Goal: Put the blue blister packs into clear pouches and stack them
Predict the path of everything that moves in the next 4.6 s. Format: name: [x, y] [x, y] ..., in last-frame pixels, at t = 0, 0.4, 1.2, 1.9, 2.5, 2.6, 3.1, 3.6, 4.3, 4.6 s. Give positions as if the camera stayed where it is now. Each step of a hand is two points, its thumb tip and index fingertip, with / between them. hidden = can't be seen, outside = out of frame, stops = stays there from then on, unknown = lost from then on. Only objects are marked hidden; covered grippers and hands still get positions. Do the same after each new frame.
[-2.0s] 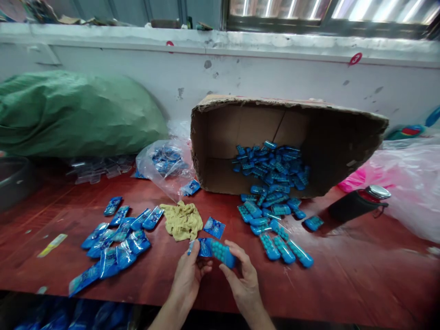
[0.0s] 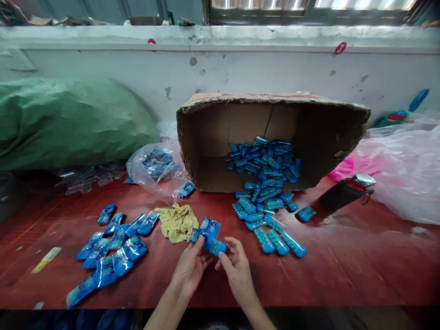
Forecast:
blue blister pack: [214, 246] [216, 243] [228, 246] [233, 248] [233, 246] [232, 244] [229, 244] [229, 245] [231, 246] [228, 246]
blue printed pouch: [203, 239] [212, 238] [227, 240] [232, 244] [232, 242] [232, 241] [228, 242] [228, 243] [231, 244] [227, 244]
left hand: [206, 238]/[205, 238] [209, 244]/[212, 242] [215, 250]/[222, 246] [220, 251]/[224, 249] [221, 251]/[223, 248] [221, 251]/[223, 250] [219, 251]/[221, 247] [213, 246]/[213, 247] [217, 250]/[217, 245] [215, 247]/[215, 252]
right hand: [221, 252]/[224, 241] [214, 265]/[222, 231] [214, 281]/[215, 232] [218, 284]/[216, 234] [221, 273]/[219, 235] [221, 273]/[218, 236] [219, 270]/[219, 235] [220, 265]/[223, 239] [220, 271]/[221, 241] [216, 273]/[218, 244]

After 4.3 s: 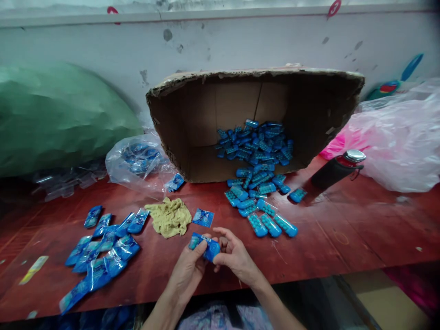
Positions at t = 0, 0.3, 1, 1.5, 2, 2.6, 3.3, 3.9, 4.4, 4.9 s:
blue blister pack: [206, 247] [204, 248] [206, 246] [204, 245] [78, 234] stops
blue printed pouch: [204, 247] [202, 247] [204, 244] [203, 244] [77, 234] stops
blue printed pouch: [202, 218] [202, 218] [202, 218] [202, 218] [201, 218] [195, 221] [198, 230] [200, 231] [202, 232] [205, 239]
blue blister pack: [257, 225] [257, 225] [257, 225] [257, 225] [257, 225] [257, 225] [257, 225] [257, 225] [254, 220] [226, 222]
right hand: [212, 262]/[212, 232] [208, 263]/[209, 235] [209, 261]/[205, 239] [213, 254]/[208, 235] [199, 231]/[196, 221] [191, 226]/[188, 219] [204, 232]/[203, 220] [206, 227]/[209, 237] [247, 223]/[245, 218] [209, 231]/[206, 225]

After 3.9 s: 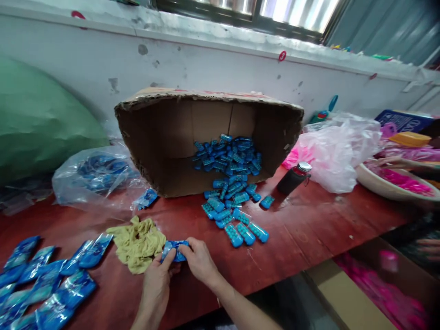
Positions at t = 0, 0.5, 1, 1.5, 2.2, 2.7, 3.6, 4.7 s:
blue printed pouch: [175, 251] [178, 251] [181, 259] [188, 253] [179, 261] [176, 264] [175, 264] [177, 268]
blue blister pack: [234, 235] [231, 231] [203, 237] [203, 237] [203, 237] [200, 238] [191, 244] [191, 244]
left hand: [178, 249]/[175, 250] [176, 254]/[174, 257] [177, 256]/[177, 253] [160, 234]/[159, 227] [179, 251]/[179, 259] [170, 257]/[169, 266] [168, 256]/[170, 263] [171, 259]/[176, 266]
right hand: [182, 245]/[186, 256] [224, 234]/[223, 230] [185, 250]/[182, 243] [193, 244]/[191, 239] [185, 249]/[186, 241] [200, 245]/[200, 234] [180, 261]/[184, 243] [181, 264]/[183, 240]

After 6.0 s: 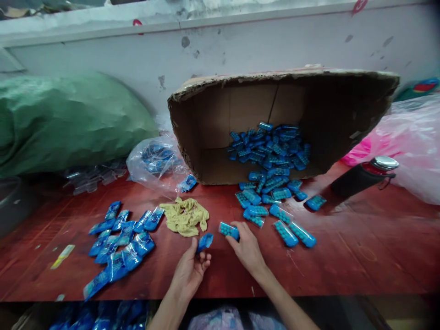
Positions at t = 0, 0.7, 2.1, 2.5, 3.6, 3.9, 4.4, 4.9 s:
blue printed pouch: [205, 242] [203, 240] [199, 240] [199, 241] [199, 241] [201, 236] [209, 238] [214, 235]
blue blister pack: [230, 231] [224, 241] [220, 243] [220, 246] [218, 247] [217, 243] [217, 245] [220, 241]
left hand: [199, 239]/[201, 247] [198, 237]/[199, 244] [193, 235]/[194, 238] [194, 235]/[196, 238] [194, 236]/[195, 235] [205, 236]/[205, 235] [214, 237]/[217, 235] [194, 223]/[187, 211]
right hand: [229, 235]/[229, 226] [224, 247]/[225, 235] [221, 250]/[223, 236] [221, 253]/[221, 241] [220, 252]/[221, 239] [220, 252]/[219, 238] [221, 245]/[220, 240] [228, 242]/[227, 237]

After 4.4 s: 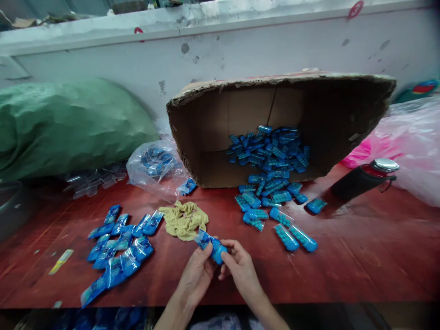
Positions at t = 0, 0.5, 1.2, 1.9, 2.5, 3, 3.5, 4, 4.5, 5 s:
blue printed pouch: [208, 243] [213, 239] [209, 244] [211, 243] [212, 242] [214, 249] [218, 252] stops
left hand: [213, 242]/[216, 240] [193, 227]/[187, 215] [214, 240]/[217, 240] [215, 241]/[219, 236] [212, 240]/[218, 237] [214, 249]/[222, 244] [221, 253]/[228, 249] [223, 248]/[230, 245] [225, 251]/[231, 252] [224, 252]/[231, 245]
right hand: [220, 250]/[220, 245] [227, 247]/[227, 242] [221, 259]/[221, 244] [225, 260]/[225, 244] [224, 258]/[226, 237] [225, 265]/[233, 231] [226, 280]/[229, 227] [229, 268]/[230, 227] [228, 265]/[228, 230] [228, 259]/[227, 232]

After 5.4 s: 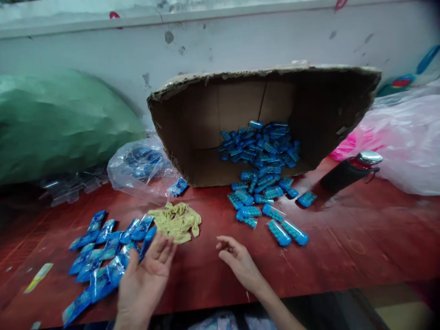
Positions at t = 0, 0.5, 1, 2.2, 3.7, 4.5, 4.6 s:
blue printed pouch: [148, 240] [129, 234] stops
blue blister pack: [147, 243] [129, 236] stops
crumpled yellow cloth: [177, 222] [169, 215] [175, 220] [177, 220] [169, 228] stops
blue printed pouch: [178, 187] [178, 187] [178, 187] [176, 190] [178, 195] [198, 235] [198, 238]
left hand: [147, 246]/[162, 235] [187, 225]/[183, 215] [184, 226]/[184, 218] [184, 229]/[183, 217] [175, 196]/[174, 191] [191, 228]/[194, 224] [188, 231]/[193, 229]
right hand: [222, 254]/[217, 240] [187, 227]/[181, 220] [190, 197]/[188, 202] [180, 190]/[180, 189] [185, 194]/[184, 195] [205, 225]/[206, 220] [204, 231]/[205, 223]

